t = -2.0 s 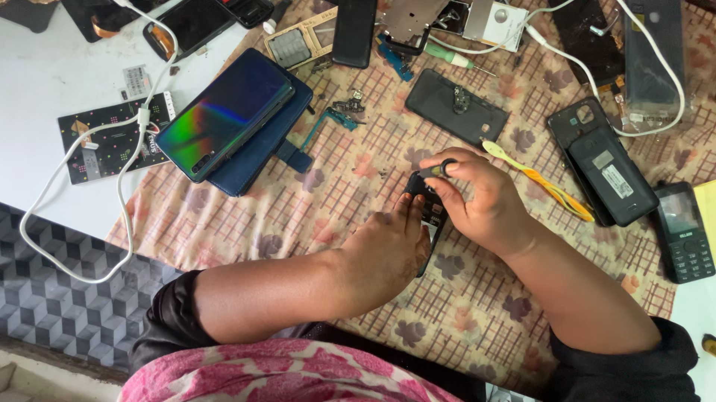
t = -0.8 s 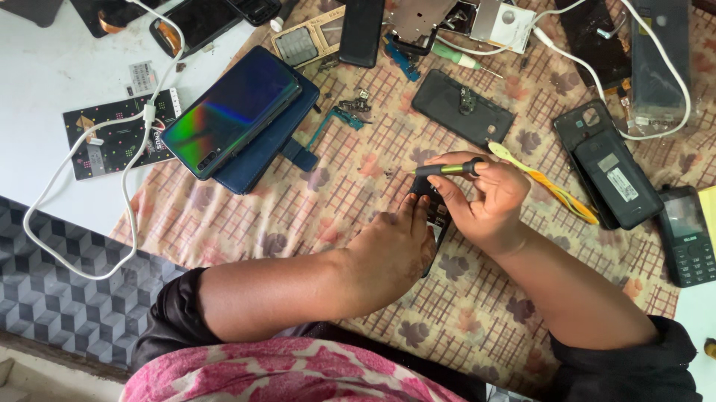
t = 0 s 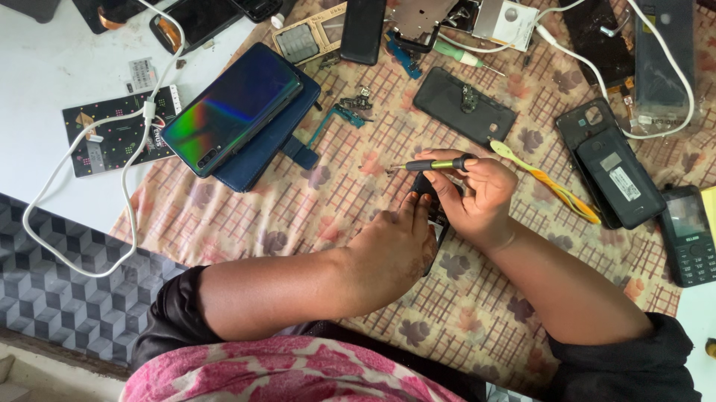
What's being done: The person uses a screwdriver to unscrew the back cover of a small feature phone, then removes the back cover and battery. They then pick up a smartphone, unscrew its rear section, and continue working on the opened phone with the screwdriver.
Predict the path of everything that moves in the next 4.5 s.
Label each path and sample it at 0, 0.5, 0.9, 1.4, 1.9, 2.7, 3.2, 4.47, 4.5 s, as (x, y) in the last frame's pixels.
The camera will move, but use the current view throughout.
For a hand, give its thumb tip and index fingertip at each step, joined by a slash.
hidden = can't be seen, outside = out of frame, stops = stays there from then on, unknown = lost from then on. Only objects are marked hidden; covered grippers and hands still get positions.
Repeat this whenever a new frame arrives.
black and green precision screwdriver: (436, 164) (469, 151) (520, 169) (512, 169) (509, 171) (508, 170) (508, 170) (486, 194) (486, 193)
left hand: (406, 256)/(429, 220) (408, 253)/(426, 219) (403, 250)/(422, 218) (417, 288)/(429, 217) (415, 294)/(409, 224) (413, 291)/(405, 226) (413, 292)/(413, 223) (401, 290)/(413, 224) (399, 290)/(416, 219)
right hand: (434, 176)/(467, 165) (465, 162)/(516, 140) (521, 173)/(573, 158) (518, 171)/(560, 151) (514, 173)/(557, 154) (512, 173)/(556, 154) (512, 173)/(555, 156) (473, 203)/(510, 188) (471, 204)/(509, 189)

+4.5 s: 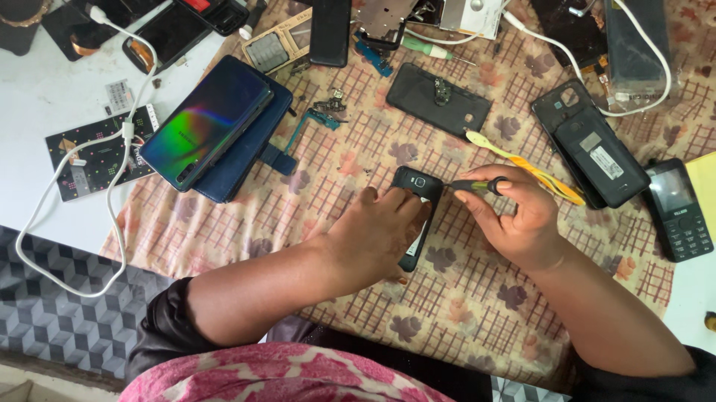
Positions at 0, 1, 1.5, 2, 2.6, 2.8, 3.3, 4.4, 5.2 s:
black and green precision screwdriver: (475, 184) (470, 186) (472, 183) (489, 169) (485, 175) (481, 176) stops
left hand: (400, 287)/(411, 216) (394, 285)/(417, 203) (384, 264)/(413, 196) (373, 259)/(401, 169) (381, 262)/(405, 164) stops
right hand: (463, 196)/(497, 178) (463, 194)/(492, 180) (462, 197)/(494, 180) (476, 181)/(518, 157) (474, 184)/(509, 170) (472, 188)/(510, 172) (463, 195)/(505, 174) (471, 187)/(505, 174) (472, 193)/(509, 179)

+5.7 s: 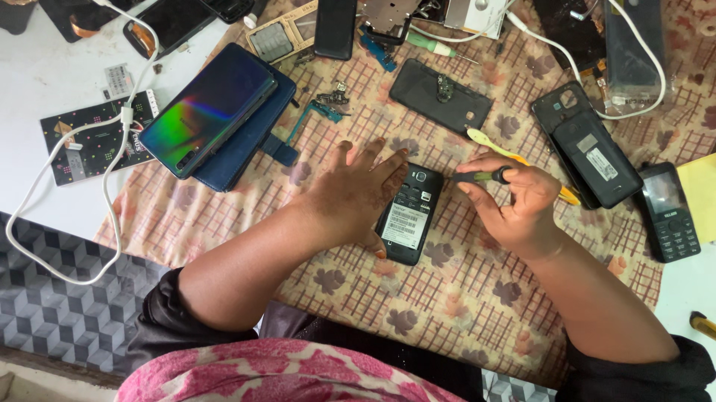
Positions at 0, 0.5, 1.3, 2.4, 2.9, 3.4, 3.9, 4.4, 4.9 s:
black and green precision screwdriver: (478, 175) (473, 177) (475, 179) (421, 153) (421, 154) (433, 149) (453, 148) stops
left hand: (377, 256)/(403, 166) (375, 257)/(403, 166) (373, 239)/(379, 211) (398, 275)/(393, 257) (395, 279)/(392, 260) (394, 279)/(390, 263) (391, 281)/(391, 259) (389, 283)/(389, 261) (382, 285)/(388, 262)
right hand: (463, 185)/(506, 172) (459, 188)/(499, 175) (467, 188)/(497, 178) (417, 170)/(450, 137) (417, 169)/(451, 138) (425, 167)/(462, 135) (446, 165)/(488, 127) (453, 160)/(495, 123) (450, 159)/(491, 123)

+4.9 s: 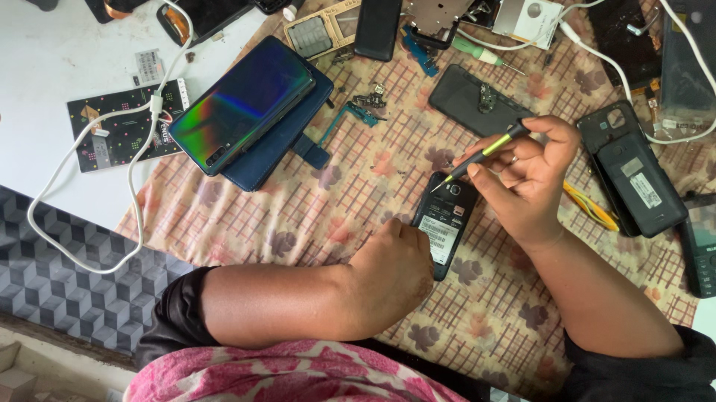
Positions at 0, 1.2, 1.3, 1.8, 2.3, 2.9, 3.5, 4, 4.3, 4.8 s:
black and green precision screwdriver: (481, 155) (473, 169) (473, 169) (459, 179) (454, 187) (446, 202) (446, 193) (446, 183) (446, 186) (448, 195)
left hand: (393, 289)/(400, 265) (394, 287)/(398, 265) (398, 288)/(401, 264) (399, 286)/(399, 267) (399, 280)/(397, 264) (400, 280)/(400, 263) (400, 276)/(396, 260) (395, 277)/(393, 263) (398, 274)/(396, 259) (402, 274)/(396, 263)
right hand: (474, 167)/(521, 133) (465, 182)/(507, 152) (466, 181)/(508, 151) (455, 191)/(480, 166) (447, 207)/(475, 180) (428, 212)/(462, 202) (429, 207)/(453, 184) (439, 206)/(463, 182) (437, 202)/(460, 180) (428, 203)/(462, 188)

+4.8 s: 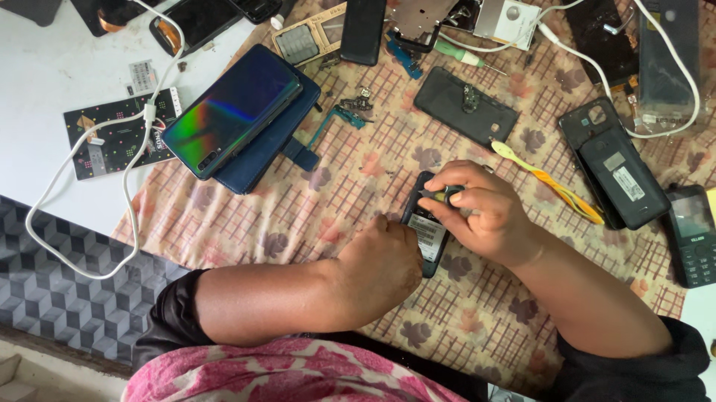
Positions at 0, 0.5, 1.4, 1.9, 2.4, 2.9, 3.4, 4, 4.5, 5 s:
black and green precision screwdriver: (440, 195) (432, 193) (436, 184) (436, 163) (431, 166) (434, 163) (482, 159) (513, 187) (508, 189) (508, 190)
left hand: (399, 276)/(393, 265) (396, 276)/(392, 264) (394, 271)/(390, 259) (399, 271)/(392, 262) (395, 274)/(391, 260) (397, 274)/(390, 265) (391, 274)/(389, 260) (384, 271)/(384, 253) (380, 277)/(383, 258) (380, 276)/(385, 257)
right hand: (421, 204)/(452, 187) (430, 210)/(440, 192) (426, 195)/(450, 181) (430, 176)/(469, 156) (424, 179)/(460, 159) (426, 177)/(463, 156) (475, 175)/(533, 146) (513, 196)/(563, 175) (507, 197)/(552, 173) (506, 199)/(552, 174)

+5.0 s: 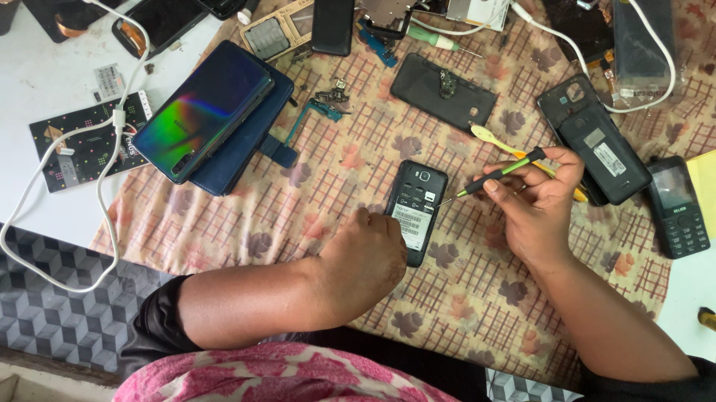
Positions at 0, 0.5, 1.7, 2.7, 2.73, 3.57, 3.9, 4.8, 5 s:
black and green precision screwdriver: (496, 174) (497, 175) (489, 200) (480, 202) (479, 202) (469, 229) (475, 217) (472, 208) (473, 211)
left hand: (374, 269)/(378, 249) (368, 271)/(376, 247) (373, 267)/(376, 247) (377, 268)/(377, 251) (377, 268)/(377, 252) (376, 267)/(372, 251) (377, 263)/(376, 250) (372, 256)/(416, 166) (374, 254)/(410, 168)
right hand: (495, 184)/(538, 155) (496, 182)/(540, 154) (479, 214)/(525, 195) (470, 217)/(513, 199) (469, 218)/(509, 197) (451, 231)/(485, 227) (459, 224)/(500, 214) (466, 219)/(498, 210) (453, 221)/(503, 210)

